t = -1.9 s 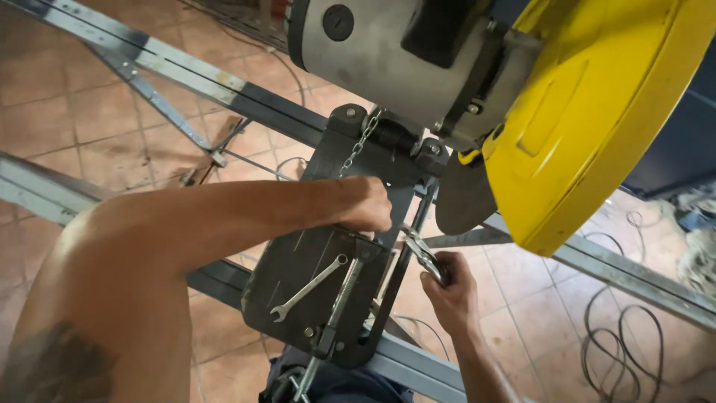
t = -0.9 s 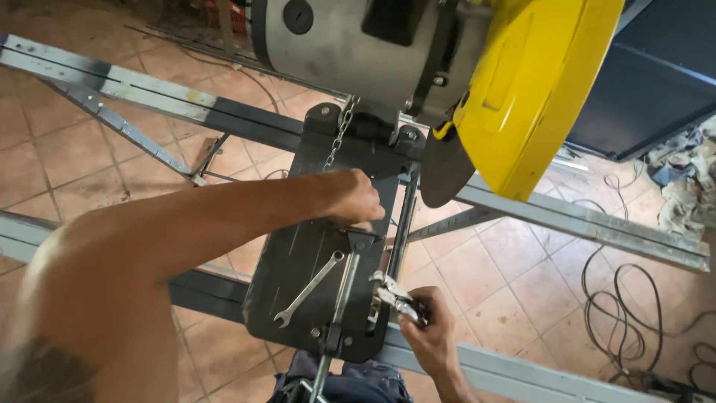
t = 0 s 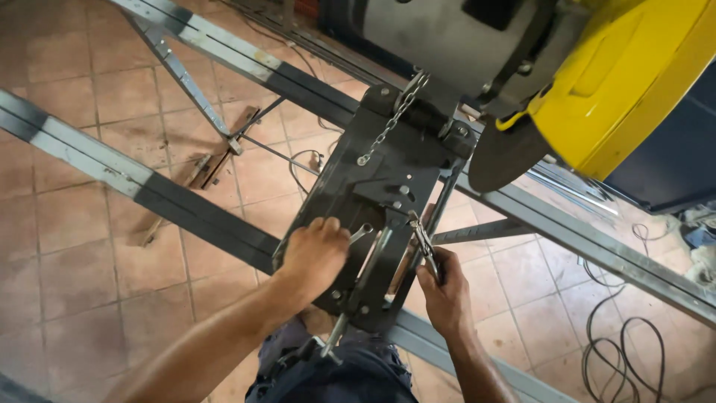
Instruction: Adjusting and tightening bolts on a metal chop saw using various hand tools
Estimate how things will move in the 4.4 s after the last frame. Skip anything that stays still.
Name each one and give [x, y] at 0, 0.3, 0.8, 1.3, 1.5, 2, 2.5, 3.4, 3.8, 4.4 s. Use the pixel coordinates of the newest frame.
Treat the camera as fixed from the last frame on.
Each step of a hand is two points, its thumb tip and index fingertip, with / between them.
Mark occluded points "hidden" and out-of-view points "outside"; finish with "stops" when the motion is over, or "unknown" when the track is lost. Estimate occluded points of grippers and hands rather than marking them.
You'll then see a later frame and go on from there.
silver combination wrench: [350, 240] [349, 242] [453, 303] [483, 360] [486, 387] [496, 388] [488, 372] stops
metal locking pliers: [426, 247] [422, 290] [458, 305] [496, 350] [497, 372] [494, 358] [514, 358] [509, 384] stops
left hand: [338, 248]/[337, 246] [354, 254]/[344, 256] [460, 317]/[451, 312] [499, 363]/[486, 360] [493, 388]/[487, 385] [507, 388]/[494, 370] outside [220, 285]/[246, 285] [210, 293]/[222, 292] [312, 282]/[306, 272]
right hand: [423, 271]/[428, 255] [394, 303]/[393, 301] [436, 322]/[440, 317] [504, 382]/[525, 364] outside/[532, 395] outside/[526, 392] outside/[504, 399] unknown

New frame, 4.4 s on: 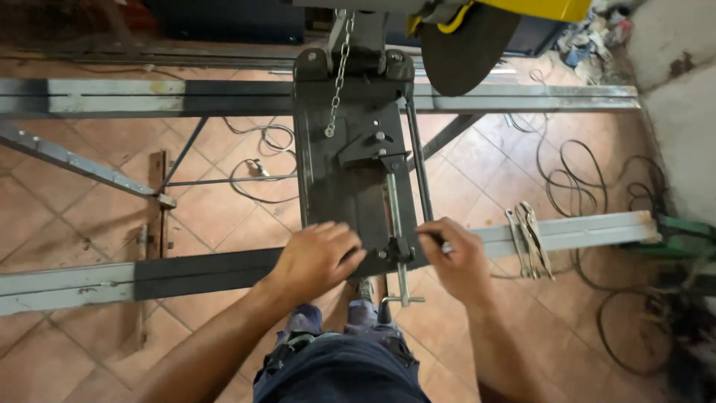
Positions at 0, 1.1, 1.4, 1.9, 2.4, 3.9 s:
threaded vise screw with jaw and handle: [396, 229] [396, 229] [396, 229] [395, 231] [402, 282] [401, 278]
left hand: [365, 255]/[352, 252] [360, 159]/[347, 147] [388, 179]/[392, 164] [397, 172]/[392, 170] [396, 206]/[394, 196] [371, 194]/[362, 166]
right hand: [420, 239]/[415, 234] [410, 227]/[407, 218] [394, 269]/[398, 235] [401, 265]/[400, 251] [410, 251]/[407, 236] [407, 146]/[399, 131]

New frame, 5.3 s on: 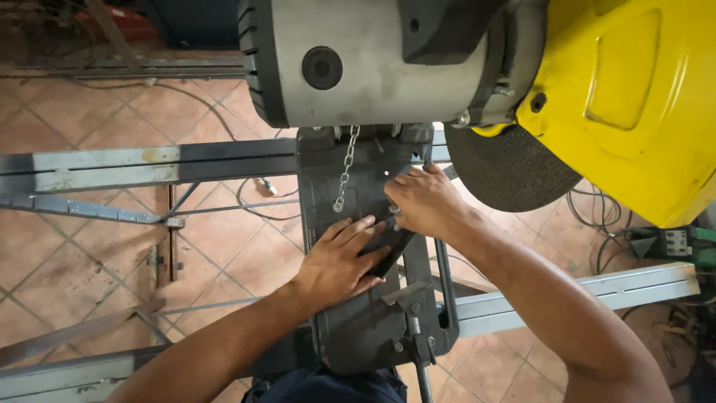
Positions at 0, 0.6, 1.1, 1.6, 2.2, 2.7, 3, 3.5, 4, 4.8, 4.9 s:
black angled saw fence plate: [387, 244] [387, 250] [384, 252] [379, 255] [380, 254] [378, 255] [386, 248] [398, 244] [403, 242] [408, 245] [408, 245]
left hand: [386, 278]/[389, 249] [386, 278]/[390, 250] [383, 278]/[387, 251] [384, 280]/[386, 253] [387, 278]/[389, 253] [384, 279]/[386, 254] [380, 281]/[389, 253] [402, 234]/[387, 228] [400, 235]/[392, 227] [404, 278]/[404, 237] [401, 288]/[399, 237]
right hand: [399, 216]/[399, 200] [387, 205]/[390, 202] [392, 218]/[396, 210] [389, 218]/[391, 223] [392, 213]/[393, 224] [390, 217]/[391, 224] [396, 217]/[402, 197] [420, 230]/[424, 214] [420, 230]/[424, 211] [446, 249]/[455, 222] [445, 244]/[449, 218]

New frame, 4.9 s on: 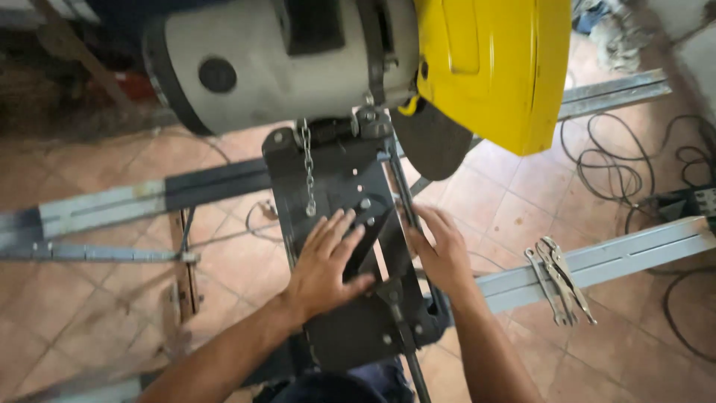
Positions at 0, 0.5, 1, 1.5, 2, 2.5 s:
left hand: [373, 277]/[363, 227] [371, 262]/[367, 232] [369, 260]/[365, 230] [367, 258]/[367, 230] [362, 263]/[362, 236] [366, 280]/[363, 226]
right hand: [411, 228]/[410, 202] [391, 215]/[385, 201] [389, 215]/[385, 202] [389, 214]/[384, 201] [471, 224]/[472, 206] [559, 284]/[578, 276]

